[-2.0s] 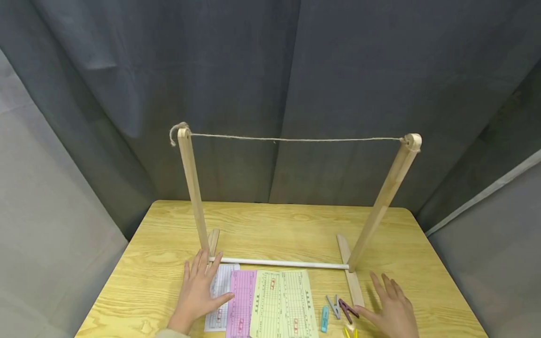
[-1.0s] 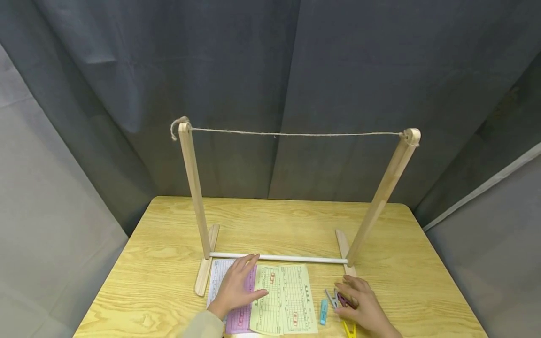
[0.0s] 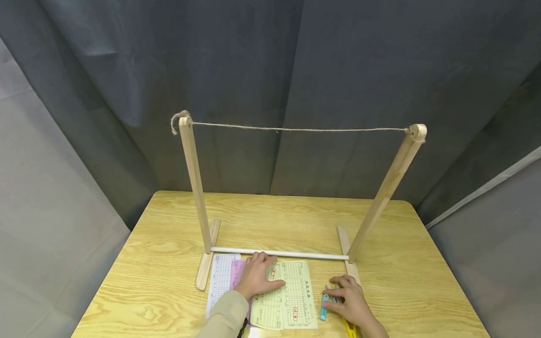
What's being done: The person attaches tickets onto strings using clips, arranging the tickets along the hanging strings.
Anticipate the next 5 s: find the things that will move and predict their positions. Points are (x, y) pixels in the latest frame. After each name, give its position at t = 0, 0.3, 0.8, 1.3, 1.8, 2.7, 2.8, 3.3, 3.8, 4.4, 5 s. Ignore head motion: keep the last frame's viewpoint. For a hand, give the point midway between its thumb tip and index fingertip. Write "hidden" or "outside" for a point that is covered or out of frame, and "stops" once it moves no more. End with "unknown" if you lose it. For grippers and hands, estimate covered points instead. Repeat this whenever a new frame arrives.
pale yellow paper ticket: (298, 295) (298, 295) (299, 294) (298, 293) (296, 292) (293, 289) (292, 288) (286, 279) (276, 265) (264, 247) (257, 233)
blue clothespin: (324, 307) (324, 307) (327, 300) (328, 293) (330, 290) (334, 281) (334, 279) (335, 269) (328, 256) (323, 236) (319, 215)
left hand: (289, 266) (290, 266) (291, 269) (291, 270) (290, 275) (288, 273) (288, 271) (283, 265) (272, 254) (258, 239) (250, 226)
right hand: (329, 295) (329, 297) (332, 294) (333, 282) (337, 274) (340, 273) (340, 270) (341, 261) (336, 248) (331, 231) (327, 211)

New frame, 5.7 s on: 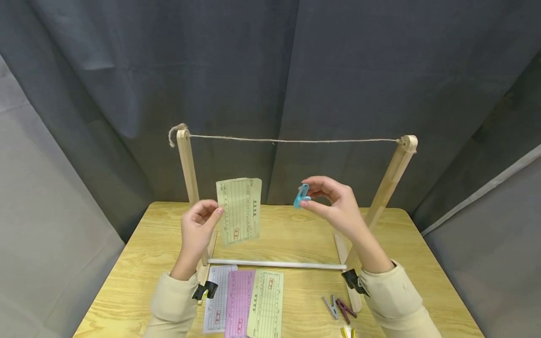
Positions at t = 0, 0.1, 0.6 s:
pale yellow paper ticket: (239, 210) (238, 207) (228, 193)
blue clothespin: (301, 195) (298, 192) (281, 167)
left hand: (230, 207) (229, 203) (218, 189)
right hand: (309, 193) (306, 189) (289, 164)

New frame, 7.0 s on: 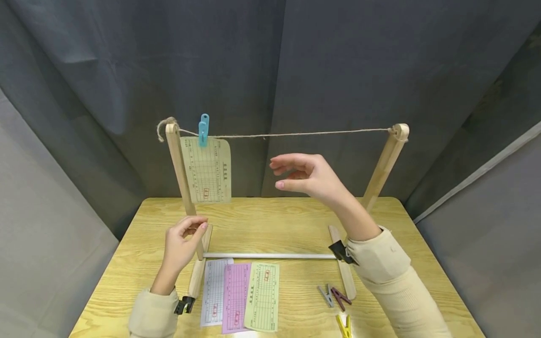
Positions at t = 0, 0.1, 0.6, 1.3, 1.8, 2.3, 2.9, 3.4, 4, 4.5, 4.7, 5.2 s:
gray clothespin: (326, 296) (326, 296) (326, 296) (326, 296) (326, 296) (326, 296) (328, 295) (327, 290) (324, 284) (324, 280) stops
left hand: (217, 222) (216, 224) (231, 242) (249, 258) (253, 262) (257, 263) (262, 265) (263, 266) (263, 268) (261, 267) (262, 267) (264, 264)
right hand: (282, 173) (286, 178) (302, 209) (314, 240) (323, 257) (330, 273) (329, 285) (329, 284) (329, 276) (329, 272) (328, 270) (328, 267)

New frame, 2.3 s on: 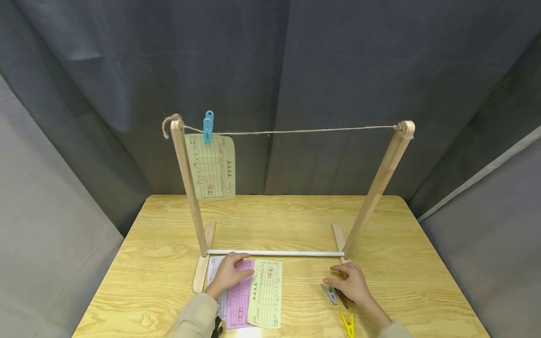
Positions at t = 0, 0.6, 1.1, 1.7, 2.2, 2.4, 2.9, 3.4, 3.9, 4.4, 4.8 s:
pale yellow paper ticket: (265, 294) (265, 294) (264, 296) (262, 296) (261, 296) (262, 295) (263, 291) (266, 282) (267, 268) (268, 260) (270, 253)
gray clothespin: (330, 294) (331, 293) (329, 288) (327, 282) (327, 279) (327, 278) (325, 275) (326, 269) (324, 260) (323, 251) (324, 243)
left hand: (260, 260) (265, 262) (267, 263) (266, 265) (264, 264) (265, 264) (267, 261) (268, 258) (268, 252) (267, 244) (267, 236)
right hand: (333, 272) (332, 283) (332, 282) (332, 274) (332, 270) (331, 268) (331, 265) (331, 257) (331, 251) (330, 240) (330, 230)

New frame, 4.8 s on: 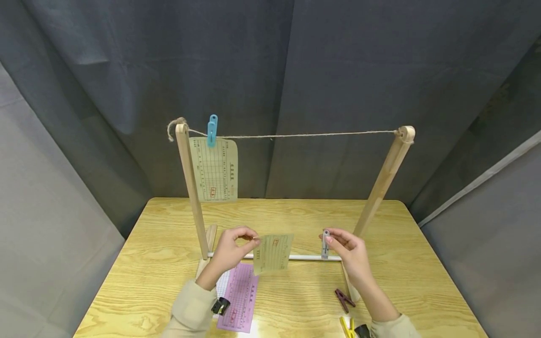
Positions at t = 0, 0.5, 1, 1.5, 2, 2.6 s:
pale yellow paper ticket: (272, 254) (275, 240) (273, 231) (273, 214) (266, 198) (263, 187)
gray clothespin: (325, 244) (326, 229) (324, 214) (321, 192) (315, 172) (303, 135)
left hand: (268, 239) (266, 224) (266, 206) (262, 191) (255, 173) (253, 162)
right hand: (331, 233) (333, 221) (332, 205) (330, 184) (325, 163) (315, 131)

